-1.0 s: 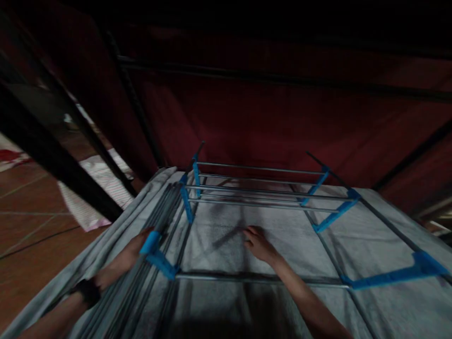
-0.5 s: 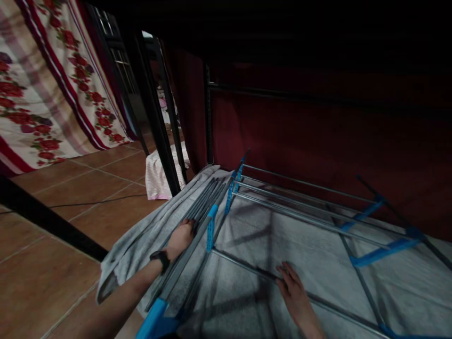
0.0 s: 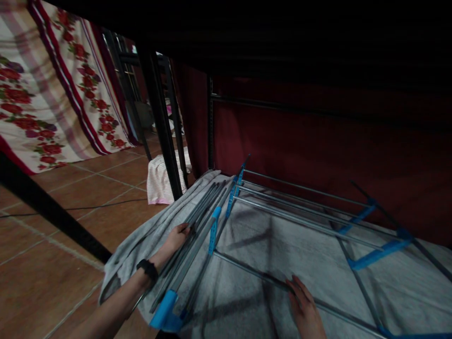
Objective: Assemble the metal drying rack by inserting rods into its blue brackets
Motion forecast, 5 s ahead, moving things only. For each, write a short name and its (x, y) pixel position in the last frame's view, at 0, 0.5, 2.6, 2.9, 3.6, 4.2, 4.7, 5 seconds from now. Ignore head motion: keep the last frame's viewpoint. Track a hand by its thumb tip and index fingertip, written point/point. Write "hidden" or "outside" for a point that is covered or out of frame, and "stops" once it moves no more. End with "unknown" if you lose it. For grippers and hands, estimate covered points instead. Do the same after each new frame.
grey metal rod: (185, 235) (188, 230) outside outside (281, 288) (277, 280) (278, 277) (279, 276)
right hand: (291, 296)/(285, 284) (291, 302)/(286, 287) (322, 304)/(317, 288) (394, 338)/(382, 326) (395, 326)/(390, 322) (376, 321)/(370, 316) (377, 319)/(372, 313) (378, 320)/(375, 316)

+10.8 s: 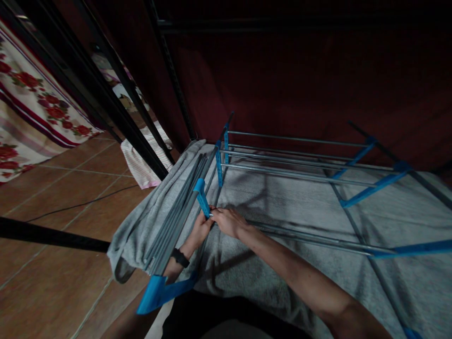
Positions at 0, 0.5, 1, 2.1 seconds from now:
right hand: (216, 218)/(210, 218) (217, 220)/(212, 212) (224, 227)/(220, 221) (226, 227)/(220, 224)

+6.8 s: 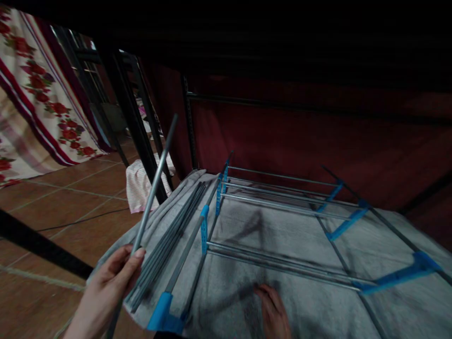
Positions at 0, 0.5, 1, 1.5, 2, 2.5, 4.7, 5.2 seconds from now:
grey metal rod: hidden (252, 326) (278, 293) (281, 274) (282, 264) (279, 260) (281, 261) (274, 260)
right hand: (266, 304)/(253, 295) (293, 291)/(288, 285) (361, 285)/(353, 280) (359, 274)/(356, 277) (358, 270)/(356, 272) (362, 275)/(353, 270) (208, 255)/(209, 246) (203, 247)/(208, 238)

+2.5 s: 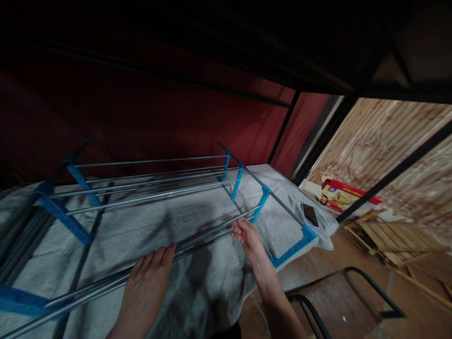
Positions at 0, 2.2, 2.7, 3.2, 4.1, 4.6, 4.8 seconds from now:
grey metal rod: (174, 255) (179, 253) (162, 262) (163, 257) (166, 249) (169, 248) (171, 248)
left hand: (158, 265)/(173, 248) (180, 262)/(185, 244) unknown
right hand: (239, 222)/(237, 222) outside/(39, 321) outside/(35, 308) (17, 329)/(36, 312) (32, 308)/(43, 304) (35, 304)/(50, 302) (36, 306)/(50, 302)

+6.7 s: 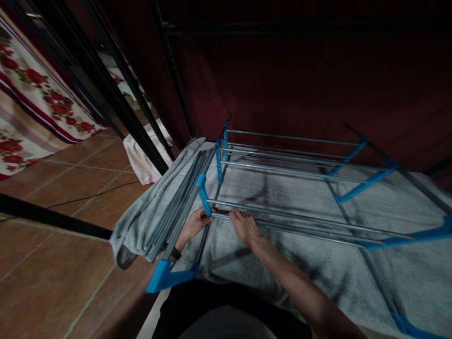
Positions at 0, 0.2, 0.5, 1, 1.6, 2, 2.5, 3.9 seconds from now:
right hand: (233, 219)/(230, 219) (233, 219)/(230, 219) (231, 220)/(231, 219) (230, 217)/(229, 216) (229, 217)/(229, 217) (230, 217)/(225, 210) (235, 222)/(231, 216) (234, 223)/(227, 218)

